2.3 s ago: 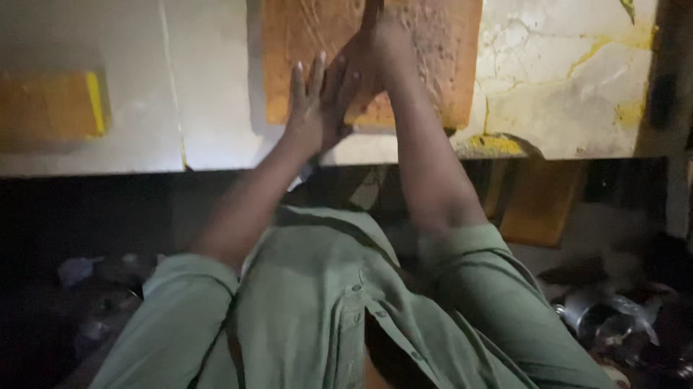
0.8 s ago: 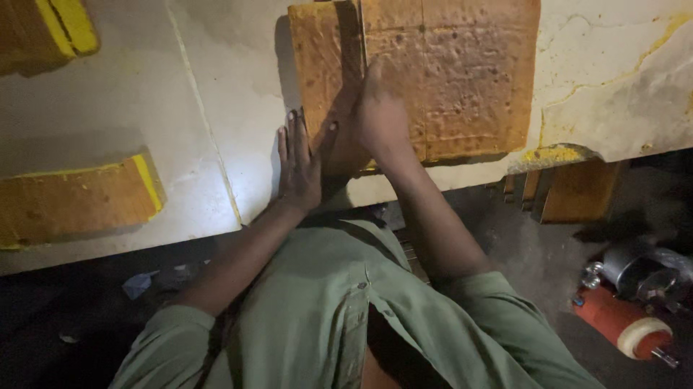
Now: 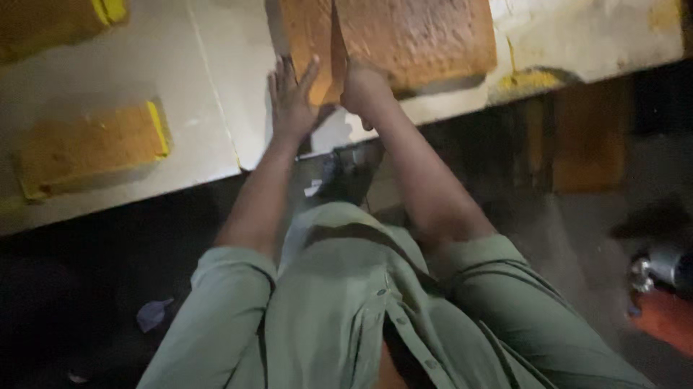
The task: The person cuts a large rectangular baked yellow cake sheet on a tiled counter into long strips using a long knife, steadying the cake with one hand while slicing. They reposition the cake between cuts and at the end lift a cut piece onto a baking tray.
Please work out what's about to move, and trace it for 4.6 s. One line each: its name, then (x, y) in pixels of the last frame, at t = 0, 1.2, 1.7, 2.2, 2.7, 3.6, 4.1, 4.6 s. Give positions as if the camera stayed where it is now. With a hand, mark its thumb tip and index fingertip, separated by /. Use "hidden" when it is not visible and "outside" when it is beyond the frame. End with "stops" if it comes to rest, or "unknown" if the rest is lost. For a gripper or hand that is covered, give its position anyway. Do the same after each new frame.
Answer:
long knife: (339, 38) outside outside (448, 44) (449, 80) (532, 21) (377, 136) (494, 47)
large baked cake sheet: (395, 38) (395, 38) (395, 38) (395, 38) (395, 38) outside (561, 6) (561, 6)
long cake strip: (309, 49) (309, 49) (309, 49) (309, 49) (309, 49) (293, 45) (285, 43) (311, 55)
left hand: (346, 105)/(319, 48) (382, 114)/(371, 51) (423, 93)/(422, 28) (441, 81)/(440, 11) (376, 70)/(374, 24) unknown
right hand: (354, 92)/(353, 60) (424, 38)/(442, 16) outside (457, 101)/(459, 72) (455, 152)/(461, 136) (502, 74)/(525, 58) (437, 149)/(426, 143) (507, 111)/(512, 97)

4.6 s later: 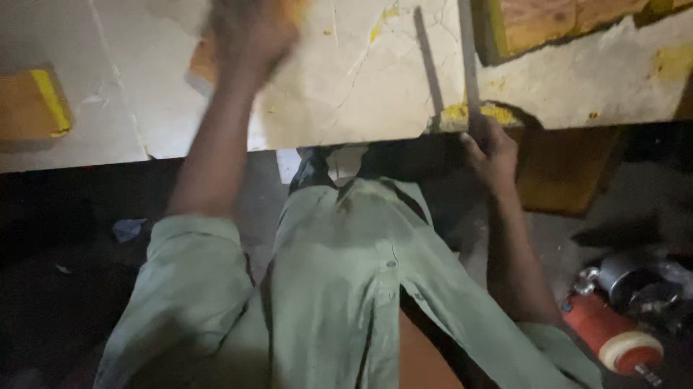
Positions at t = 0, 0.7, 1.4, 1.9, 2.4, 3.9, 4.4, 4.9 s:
long knife: (469, 59) (382, 49) (386, 96) (442, 121) (369, 71) (355, 78) outside (432, 54)
long cake strip: (247, 38) (297, 97) (300, 99) (294, 95) (291, 39) (275, 26) (287, 51) (299, 77)
left hand: (301, 44)/outside (371, 87)/(366, 49) (369, 96)/(366, 54) (368, 122)/(383, 94) (281, 0)/outside (297, 65)/(307, 39) unknown
right hand: (464, 137)/(474, 123) (390, 122)/(400, 98) (384, 173)/(395, 154) (422, 187)/(436, 179) (364, 148)/(376, 136) (363, 150)/(375, 144) outside (454, 117)/(460, 114)

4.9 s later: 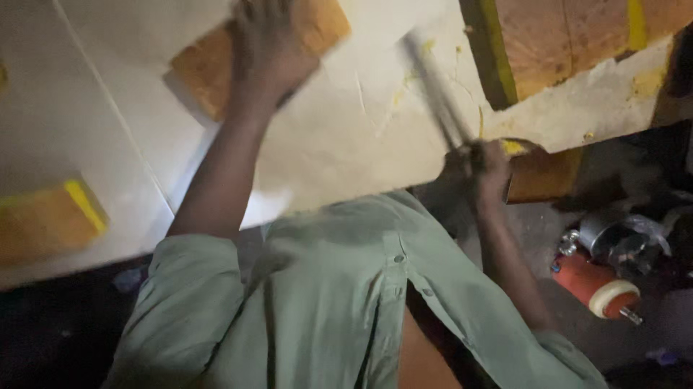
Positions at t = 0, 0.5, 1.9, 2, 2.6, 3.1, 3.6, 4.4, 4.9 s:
long knife: (435, 95) (418, 137) (399, 137) (411, 172) (394, 138) (382, 96) (384, 122) (375, 97) (374, 122)
long cake strip: (323, 143) (339, 166) (334, 166) (334, 165) (333, 163) stops
right hand: (463, 151)/(468, 147) (431, 191)/(442, 170) (404, 211)/(417, 174) (415, 247)/(427, 204) (399, 218)/(415, 177) (390, 180)/(403, 146) (391, 199)/(405, 167) (383, 174)/(391, 141) (388, 188)/(394, 182)

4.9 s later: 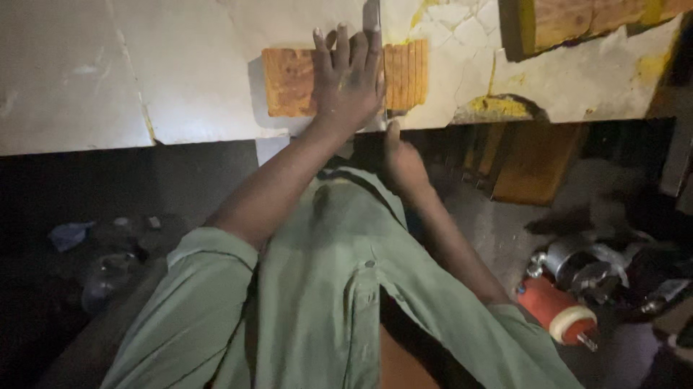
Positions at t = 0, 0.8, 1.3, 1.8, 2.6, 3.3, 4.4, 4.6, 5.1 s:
long knife: (383, 70) (379, 34) (376, 63) (379, 112) (365, 56) (357, 34) (353, 96) (344, 30) (344, 71)
left hand: (379, 73)/(371, 28) (370, 69)/(362, 22) (368, 73)/(357, 28) (364, 78)/(353, 33) (356, 70)/(344, 22) (347, 70)/(334, 22) (340, 72)/(324, 26) (335, 66)/(323, 21) (337, 72)/(321, 25)
right hand: (387, 144)/(393, 142) (376, 128)/(390, 86) (377, 159)/(388, 124) (390, 189)/(397, 157) (372, 151)/(383, 120) (360, 135)/(373, 95) (365, 180)/(374, 141) (350, 133)/(358, 87) (352, 159)/(368, 122)

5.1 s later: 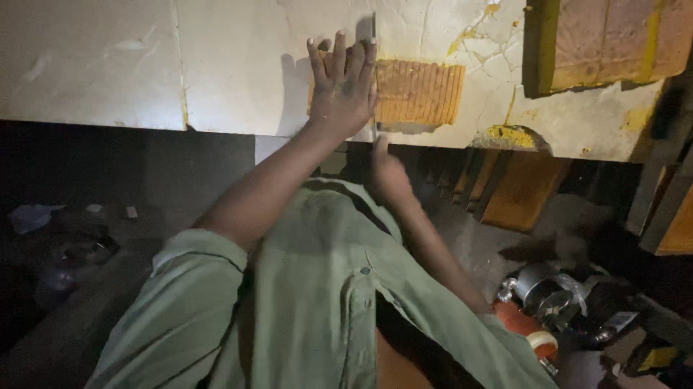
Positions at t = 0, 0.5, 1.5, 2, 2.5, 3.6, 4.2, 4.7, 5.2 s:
long knife: (375, 86) (379, 123) (368, 37) (361, 92) (365, 127) (347, 44) (340, 31) (344, 62) (339, 116)
left hand: (373, 87)/(367, 42) (367, 84)/(364, 39) (359, 75)/(355, 28) (357, 81)/(350, 35) (350, 81)/(345, 38) (345, 73)/(337, 30) (337, 83)/(333, 35) (336, 79)/(330, 34) (330, 83)/(326, 40)
right hand: (372, 170)/(391, 137) (371, 213)/(389, 169) (360, 137)/(380, 91) (355, 175)/(372, 146) (349, 205)/(370, 174) (345, 139)/(356, 103) (333, 121)/(346, 89) (339, 138)/(347, 124) (321, 187)/(341, 169)

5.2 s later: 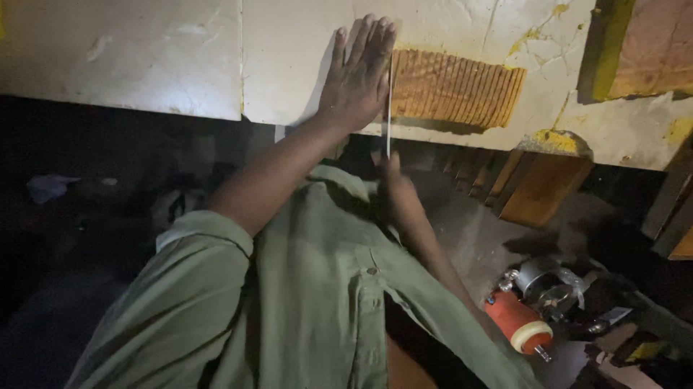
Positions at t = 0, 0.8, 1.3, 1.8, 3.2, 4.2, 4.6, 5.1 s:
long knife: (389, 108) (384, 75) (388, 64) (513, 96) outside (642, 91) (610, 121) (676, 71)
long cake strip: (444, 88) (445, 89) (445, 87) (445, 87) outside hidden hidden hidden
thin yellow cake end piece: hidden hidden (371, 76) (339, 62) hidden hidden hidden hidden
left hand: (385, 74)/(389, 28) (380, 66)/(376, 21) (366, 58)/(355, 18) (347, 53)/(332, 34) outside (472, 136)/(486, 98) (542, 122)/(574, 107) outside
right hand: (365, 181)/(384, 162) (374, 150)/(381, 140) (370, 141)/(387, 121) (458, 169)/(480, 155) outside (569, 137)/(572, 137) (561, 157)/(571, 152) (589, 130)/(601, 121)

